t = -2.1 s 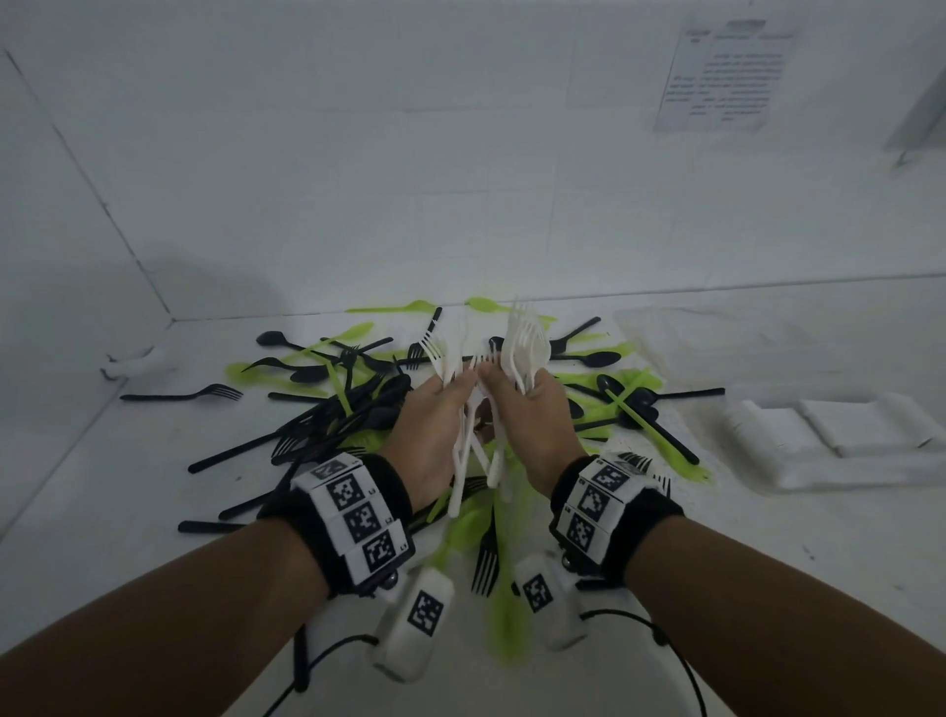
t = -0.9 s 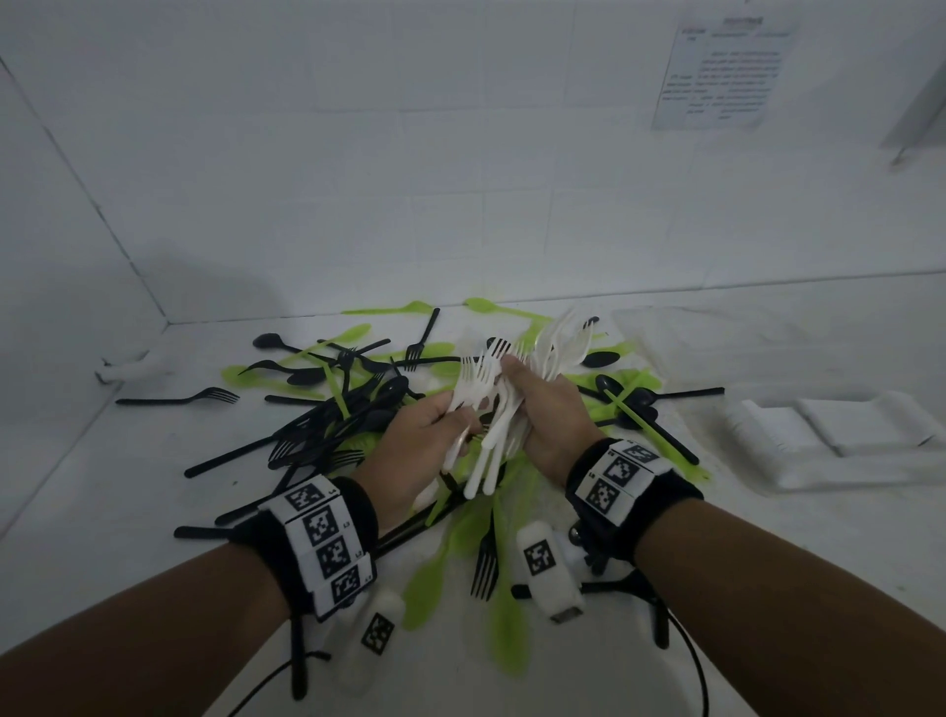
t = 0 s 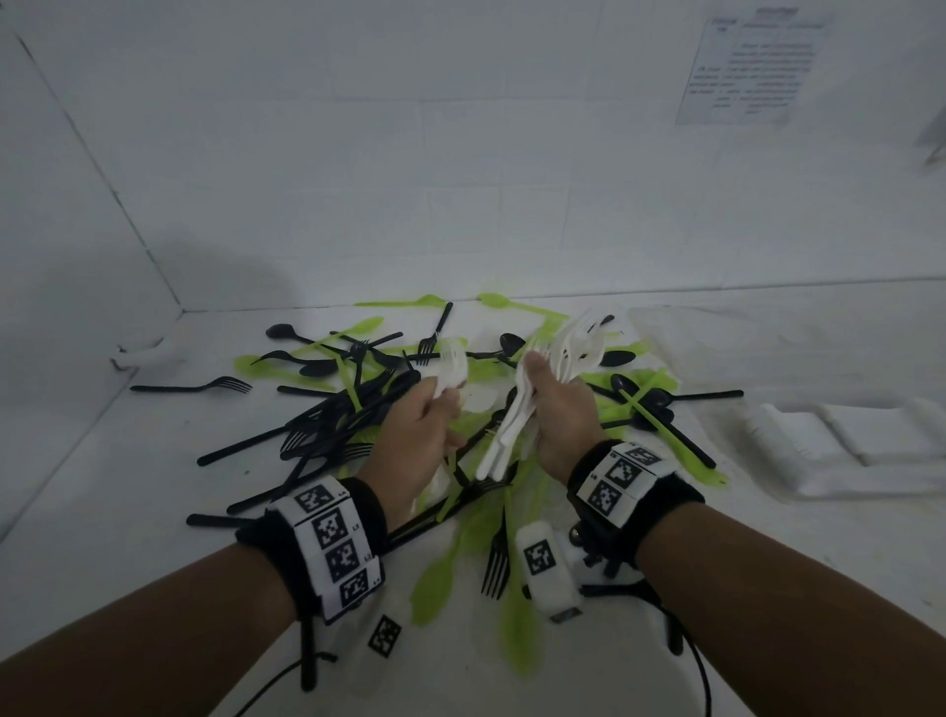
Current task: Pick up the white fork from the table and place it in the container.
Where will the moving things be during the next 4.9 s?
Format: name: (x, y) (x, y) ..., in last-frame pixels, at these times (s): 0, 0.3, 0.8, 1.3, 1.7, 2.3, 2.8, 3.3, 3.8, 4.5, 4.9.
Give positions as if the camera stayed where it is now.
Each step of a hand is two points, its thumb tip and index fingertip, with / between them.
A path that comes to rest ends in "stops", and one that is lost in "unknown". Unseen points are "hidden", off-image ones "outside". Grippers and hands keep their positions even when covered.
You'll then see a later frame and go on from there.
bunch of white plastic forks: (532, 384) (517, 383) (524, 383) (514, 382) (509, 383) (499, 379) (481, 381) (477, 382) (498, 373) (446, 393) (454, 375)
left hand: (453, 386)/(472, 390) (476, 374)/(486, 389) (487, 384)/(504, 392) (477, 372)/(487, 367) (496, 379)/(495, 376) (481, 378)/(496, 364) (469, 395)/(463, 366) (483, 399)/(468, 376) (434, 377)/(414, 350) (440, 383)/(455, 383) (456, 369)/(462, 374)
right hand: (530, 350)/(521, 377) (508, 351)/(494, 376) (514, 357)/(501, 368) (501, 350)/(491, 364) (486, 353)/(472, 374) (486, 350)/(463, 365) (477, 367)/(467, 369) (468, 375)/(464, 397) (472, 381)/(469, 364) (462, 369)/(476, 382) (468, 383)/(461, 380)

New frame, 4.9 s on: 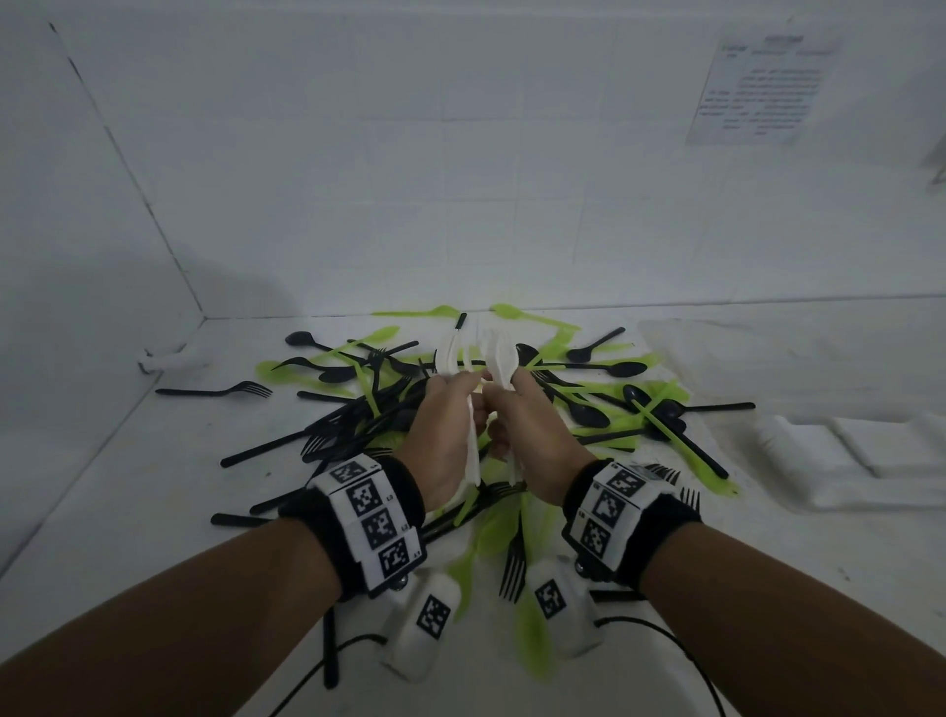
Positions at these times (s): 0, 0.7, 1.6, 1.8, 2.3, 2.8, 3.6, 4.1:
bunch of white plastic forks: (473, 381) (445, 388) (430, 391) (440, 388) (456, 391) (461, 383) (422, 391) (386, 387)
left hand: (476, 375)/(479, 381) (451, 393)/(471, 389) (438, 378)/(453, 381) (446, 377)/(464, 377) (466, 384)/(480, 381) (470, 375)/(484, 370) (428, 376)/(443, 372) (401, 407)/(394, 412)
right hand: (487, 390)/(480, 386) (455, 390)/(433, 403) (445, 396)/(422, 410) (461, 395)/(437, 405) (501, 374)/(496, 367) (481, 369)/(465, 387) (451, 367)/(414, 383) (471, 410)/(455, 404)

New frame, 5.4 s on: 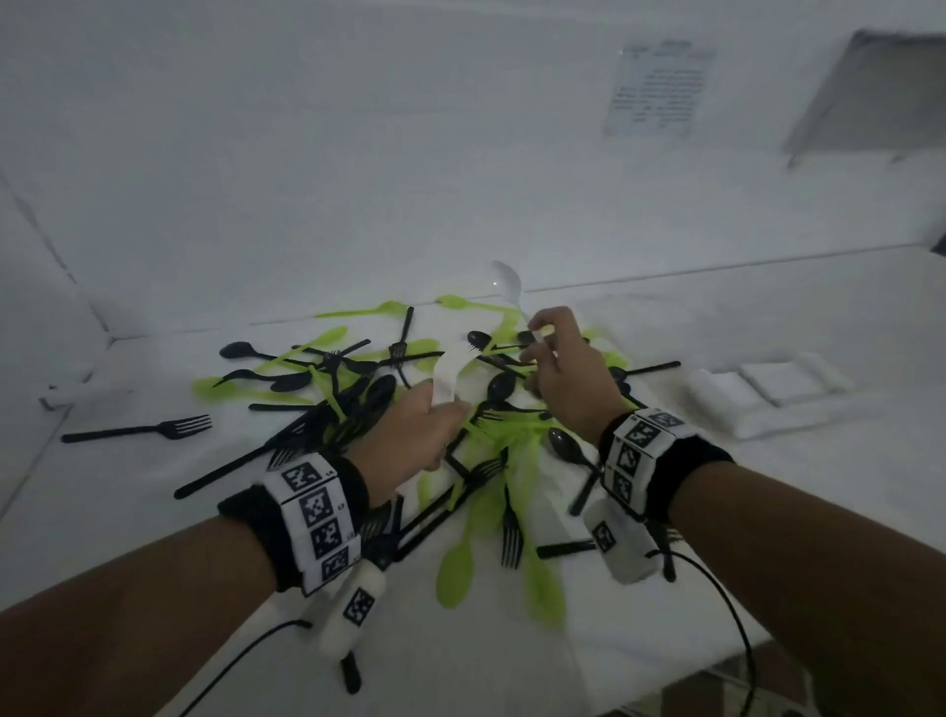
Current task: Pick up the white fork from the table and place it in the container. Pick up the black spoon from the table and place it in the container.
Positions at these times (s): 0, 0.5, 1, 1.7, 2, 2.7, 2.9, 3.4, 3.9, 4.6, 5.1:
bunch of white plastic forks: (446, 384) (661, 364) (665, 344) (664, 342) (661, 342) (663, 341) (667, 336) (794, 359) (838, 382) (840, 387) (800, 380)
white plastic spoon: (517, 300) (726, 322) (773, 355) (757, 404) (755, 400) (761, 405) hidden hidden hidden hidden hidden
left hand: (467, 397)/(456, 412) (676, 366)/(664, 386) (688, 348)/(658, 356) (687, 346)/(656, 356) (687, 347)/(656, 356) (686, 347)/(655, 358) (688, 351)/(659, 357) (789, 368)/(761, 338) (818, 388)/(812, 377) (823, 394)/(818, 399) (787, 332)/(753, 314)
right hand: (538, 346)/(530, 330) (766, 336)/(749, 331) (788, 349)/(783, 368) (772, 398)/(753, 402) (773, 404)/(759, 415) (759, 402)/(774, 415) (755, 375)/(769, 384) (818, 362)/(798, 336) (859, 380)/(844, 367) (863, 378)/(853, 383) (806, 328)/(791, 313)

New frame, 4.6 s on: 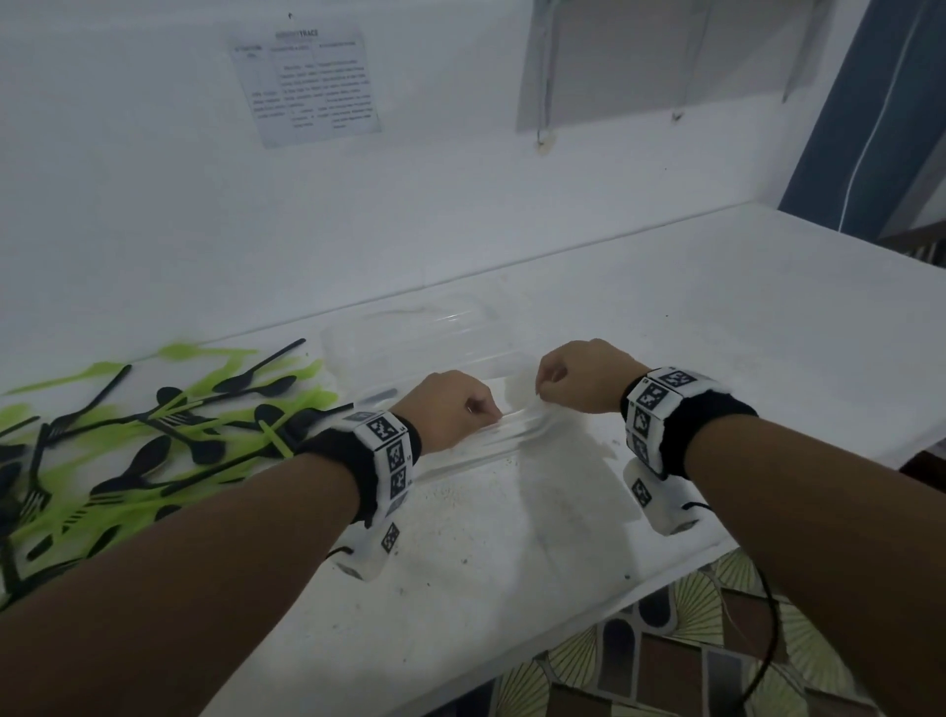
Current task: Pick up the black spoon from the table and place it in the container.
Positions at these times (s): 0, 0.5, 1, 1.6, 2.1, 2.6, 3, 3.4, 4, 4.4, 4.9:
bunch of white plastic forks: (514, 405) (453, 407) stops
bunch of black plastic spoons: hidden hidden (182, 552) (172, 547) (171, 481) (130, 415) (221, 401) (245, 390) (75, 355) outside outside
bunch of black plastic spoons: hidden hidden hidden hidden hidden hidden hidden hidden (261, 422) (212, 378) (196, 435)
left hand: (496, 416)/(496, 421) (405, 358)/(386, 338) (187, 452)/(165, 419) (180, 527)/(173, 499) (183, 484)/(177, 466) (164, 413)/(160, 419) (241, 417)/(226, 420) (272, 410)/(249, 418) (107, 354)/(94, 358) outside (5, 417)/(14, 424)
right hand: (544, 390)/(540, 396) (437, 347)/(450, 326) (207, 415)/(245, 397) (222, 520)/(234, 498) (218, 504)/(239, 473) (306, 427)/(309, 423) (301, 429)/(310, 428) (305, 428)/(313, 433) (287, 418)/(292, 413) (213, 395)/(233, 400) (210, 445)/(228, 450)

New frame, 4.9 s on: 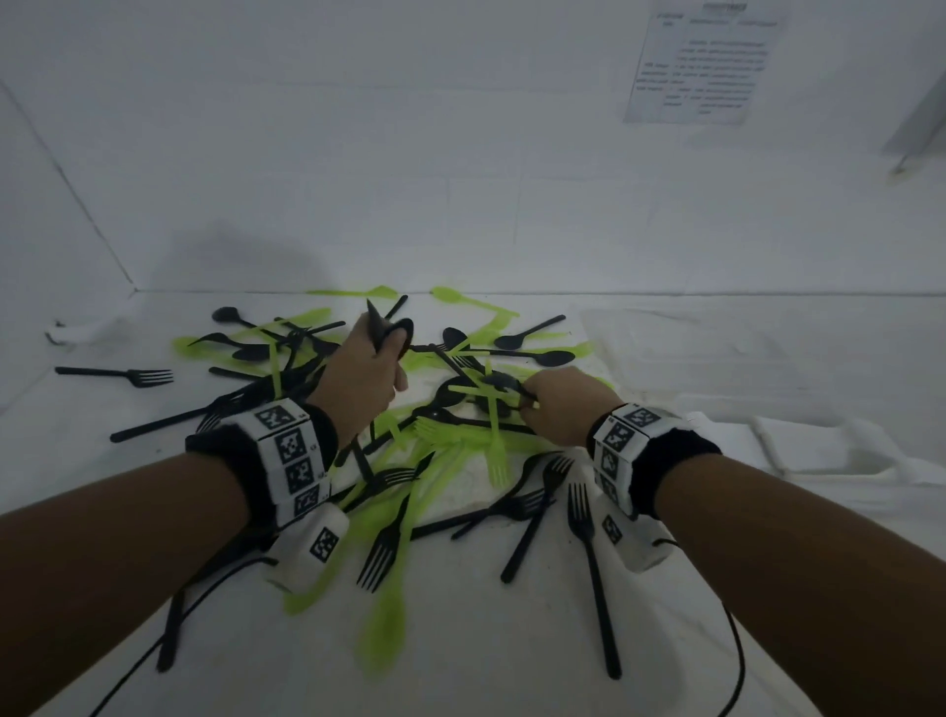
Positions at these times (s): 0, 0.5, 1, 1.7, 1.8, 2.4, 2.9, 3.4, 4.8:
bunch of black plastic spoons: (384, 334) (392, 372) (387, 384) (431, 387) (437, 388) (437, 340) (460, 365) (481, 390) (358, 329)
bunch of black plastic spoons: (511, 387) (512, 340) (452, 386) (521, 331) (527, 334) (535, 319) (516, 324) (519, 294) (487, 296)
left hand: (400, 327)/(399, 334) (395, 384)/(395, 381) (391, 396)/(373, 407) (423, 396)/(411, 401) (432, 398)/(418, 401) (440, 358)/(434, 357) (454, 373)/(450, 365) (450, 382)/(461, 387) (372, 342)/(365, 353)
right hand: (524, 401)/(535, 411) (513, 357)/(523, 372) (464, 406)/(468, 409) (510, 343)/(520, 346) (511, 355)/(529, 353) (533, 337)/(533, 345) (541, 341)/(530, 345) (525, 309)/(539, 319) (489, 310)/(499, 307)

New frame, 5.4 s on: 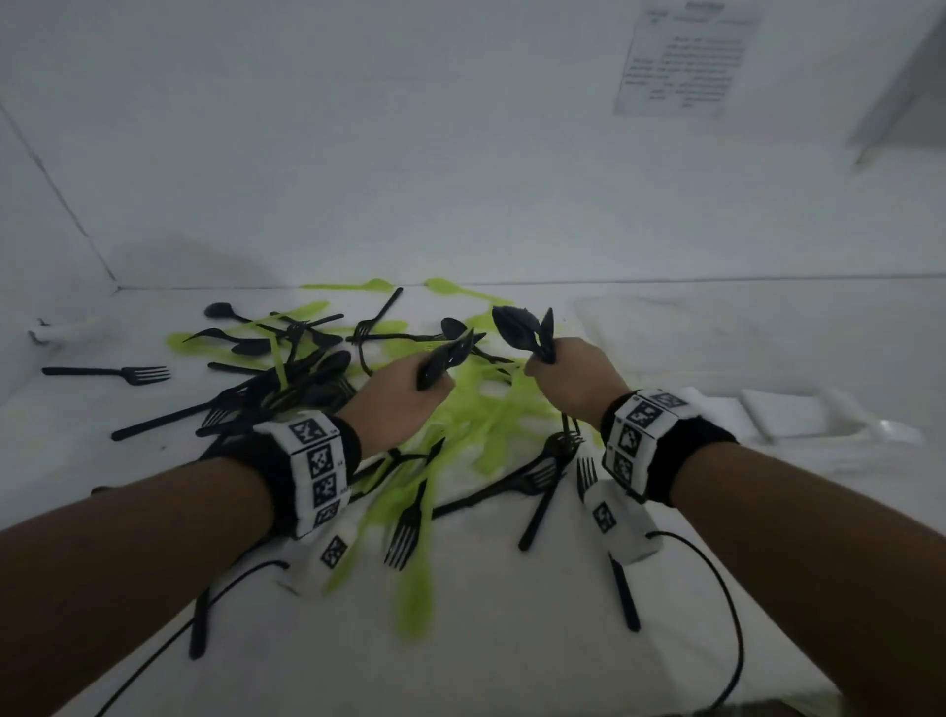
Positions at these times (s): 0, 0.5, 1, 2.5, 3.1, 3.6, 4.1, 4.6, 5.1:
bunch of black plastic spoons: (440, 362) (466, 393) (413, 345) (411, 316) (455, 326) (552, 365) (543, 347) (506, 362) (498, 355)
bunch of black plastic spoons: (531, 336) (569, 395) (516, 332) (474, 281) (513, 324) (637, 369) (619, 344) (576, 341) (570, 328)
left hand: (453, 373)/(443, 388) (468, 406)/(465, 413) (428, 371)/(424, 371) (439, 325)/(423, 352) (481, 334)/(484, 344) (575, 378)/(584, 379) (563, 365)/(562, 360) (534, 375)/(541, 381) (526, 364)/(537, 376)
right hand: (537, 363)/(547, 381) (576, 417)/(589, 409) (520, 353)/(529, 361) (471, 305)/(466, 304) (501, 347)/(494, 348) (617, 376)/(605, 383) (599, 348)/(589, 351) (552, 338)/(543, 346) (544, 328)/(539, 338)

